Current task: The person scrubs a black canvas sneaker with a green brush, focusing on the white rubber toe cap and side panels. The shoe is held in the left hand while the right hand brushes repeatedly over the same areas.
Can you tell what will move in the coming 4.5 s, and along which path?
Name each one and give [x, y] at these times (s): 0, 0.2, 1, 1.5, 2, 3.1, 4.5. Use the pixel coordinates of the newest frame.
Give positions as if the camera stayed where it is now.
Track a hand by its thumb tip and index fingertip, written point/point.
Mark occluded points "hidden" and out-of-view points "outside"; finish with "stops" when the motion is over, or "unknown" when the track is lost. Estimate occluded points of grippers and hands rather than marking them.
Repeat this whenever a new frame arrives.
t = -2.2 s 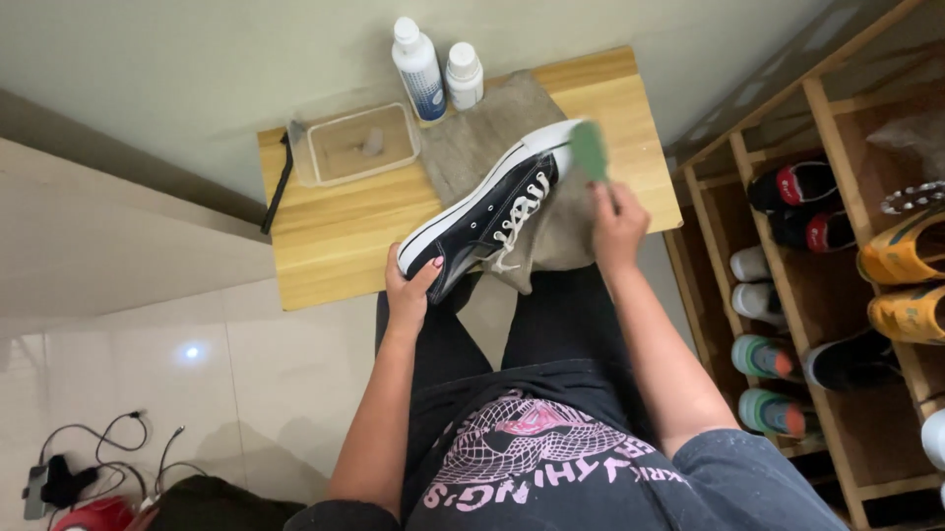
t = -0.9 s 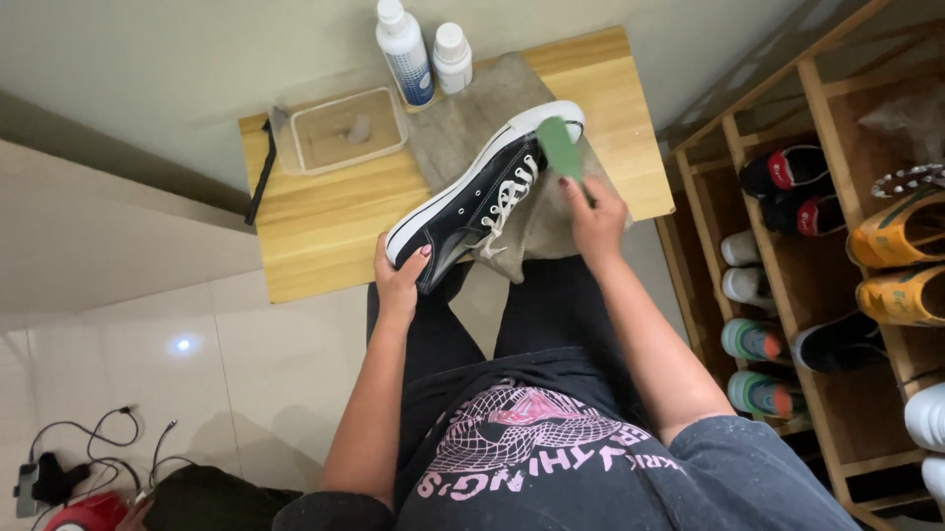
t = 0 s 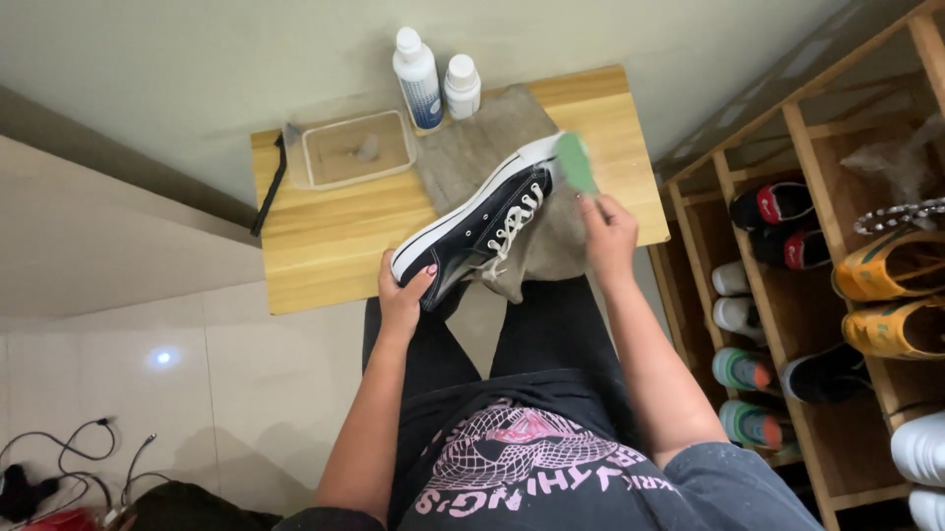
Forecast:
green scrubbing brush: [579, 171] [571, 172] [587, 166] [598, 159] [587, 171] [567, 176] [578, 167]
left hand: [440, 267]/[419, 262] [443, 266]/[421, 261] [444, 266]/[419, 264] [445, 265]/[420, 265] [445, 266]/[420, 265] [444, 264]/[421, 262] [436, 251]/[414, 239]
right hand: [582, 200]/[578, 208] [576, 202]/[571, 206] [590, 193]/[585, 199] [602, 188]/[595, 190] [590, 197]/[585, 198] [574, 197]/[571, 199] [572, 200]/[576, 199]

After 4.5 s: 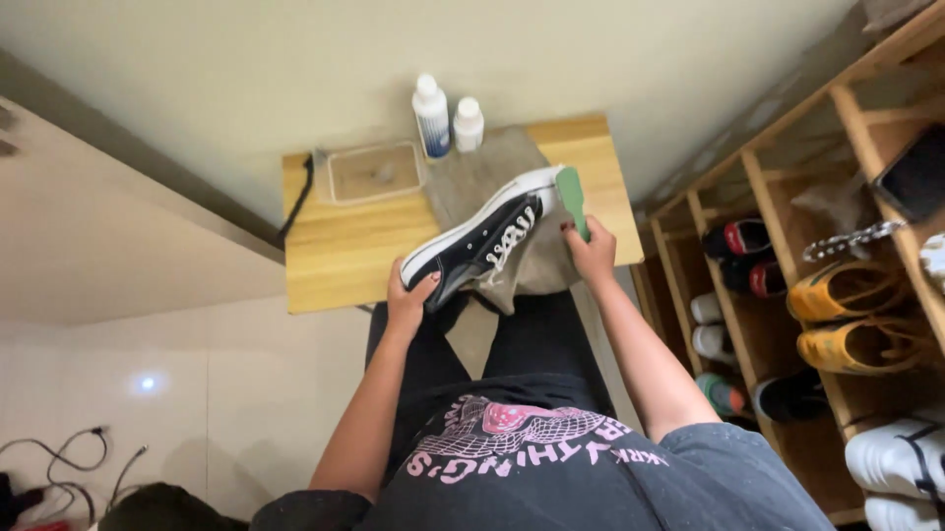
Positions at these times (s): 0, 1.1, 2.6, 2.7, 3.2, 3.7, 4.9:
green scrubbing brush: [573, 199] [575, 204] [578, 200] [541, 221] [554, 214] [572, 201] [552, 210]
left hand: [445, 273]/[425, 262] [437, 286]/[425, 279] [448, 290]/[428, 289] [447, 290]/[427, 289] [449, 289]/[428, 287] [443, 285]/[427, 282] [442, 287]/[424, 280]
right hand: [568, 228]/[572, 227] [571, 233]/[574, 240] [584, 222]/[577, 238] [551, 242]/[553, 257] [563, 234]/[559, 241] [579, 225]/[573, 237] [567, 224]/[565, 240]

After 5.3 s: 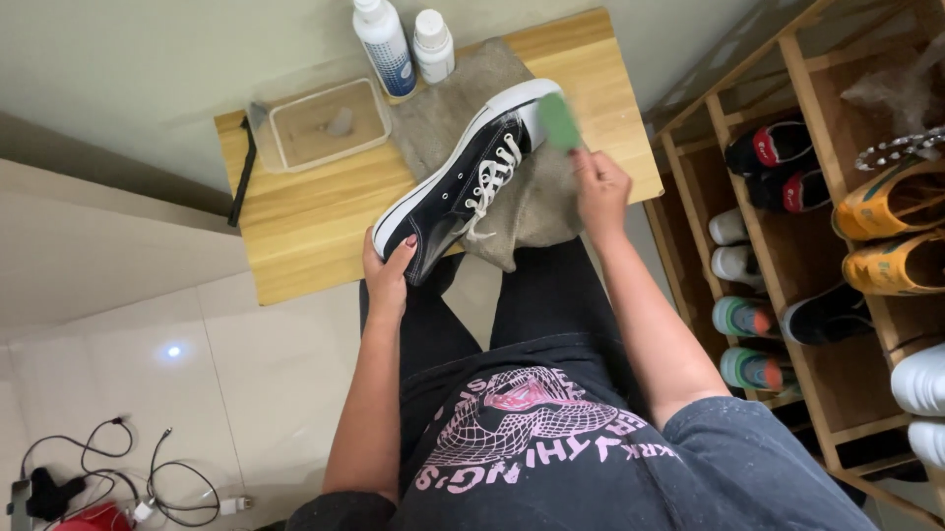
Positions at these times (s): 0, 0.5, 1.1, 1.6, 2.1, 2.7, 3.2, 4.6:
black canvas sneaker with white toe cap: [459, 183] [461, 182] [462, 179] [465, 185] [470, 191] [473, 195] stops
green scrubbing brush: [561, 127] [573, 115] [572, 110] [584, 114] [610, 110] [589, 109] [591, 114] [568, 115]
right hand: [574, 150]/[574, 178] [586, 141]/[577, 173] [589, 137]/[580, 167] [600, 139]/[591, 167] [604, 159]/[601, 162] [603, 144]/[606, 123] [602, 148]/[606, 130] [588, 151]/[584, 142]

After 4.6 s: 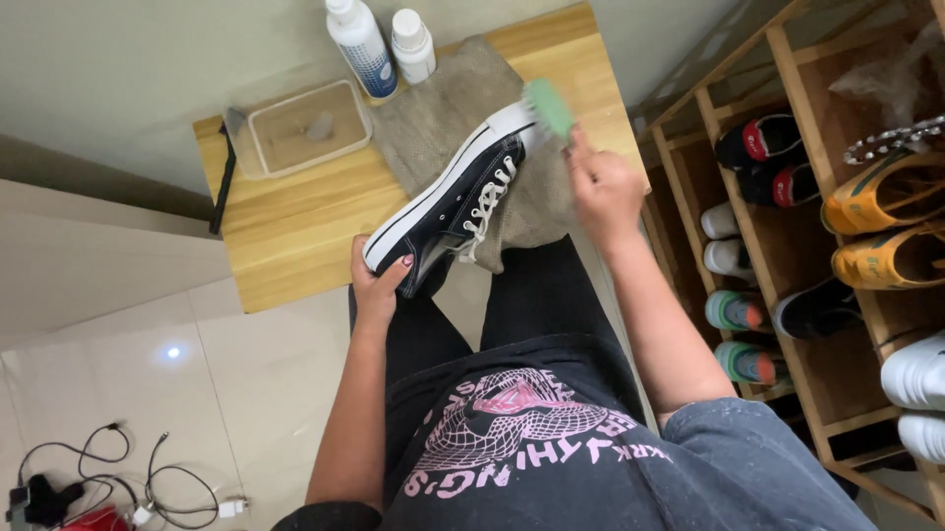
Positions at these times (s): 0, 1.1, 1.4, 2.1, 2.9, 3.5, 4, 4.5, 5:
green scrubbing brush: [551, 114] [559, 118] [570, 133] [570, 116] [574, 106] [569, 106] [582, 111] [568, 117] [563, 107]
right hand: [572, 151]/[568, 141] [563, 164]/[565, 141] [580, 168]/[579, 147] [576, 158]/[579, 131] [596, 143]/[594, 118] [587, 148]/[587, 123] [592, 150]/[595, 127] [578, 163]/[582, 139] [578, 154]/[577, 131]

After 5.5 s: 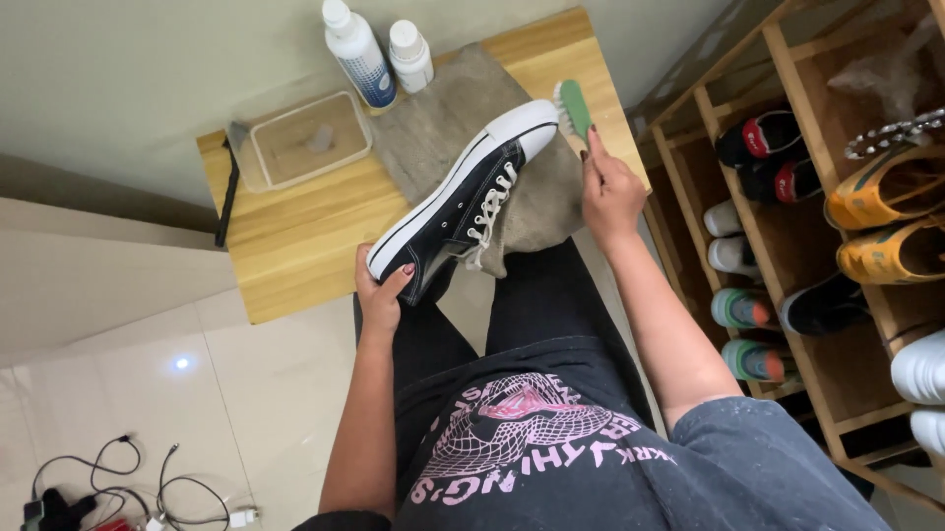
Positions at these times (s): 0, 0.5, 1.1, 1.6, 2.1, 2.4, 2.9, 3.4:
green scrubbing brush: [576, 114] [560, 121] [535, 134] [517, 152] [515, 167] [516, 161] [526, 150] [553, 110]
left hand: [416, 261]/[389, 259] [414, 261]/[389, 259] [403, 255]/[381, 251] [393, 255]/[380, 237] [394, 256]/[380, 241] stops
right hand: [590, 158]/[589, 133] [577, 166]/[574, 143] [561, 172]/[549, 159] [544, 183]/[535, 171] [545, 191]/[530, 183] [544, 188]/[534, 180] [545, 183]/[536, 173] [565, 148]/[558, 147]

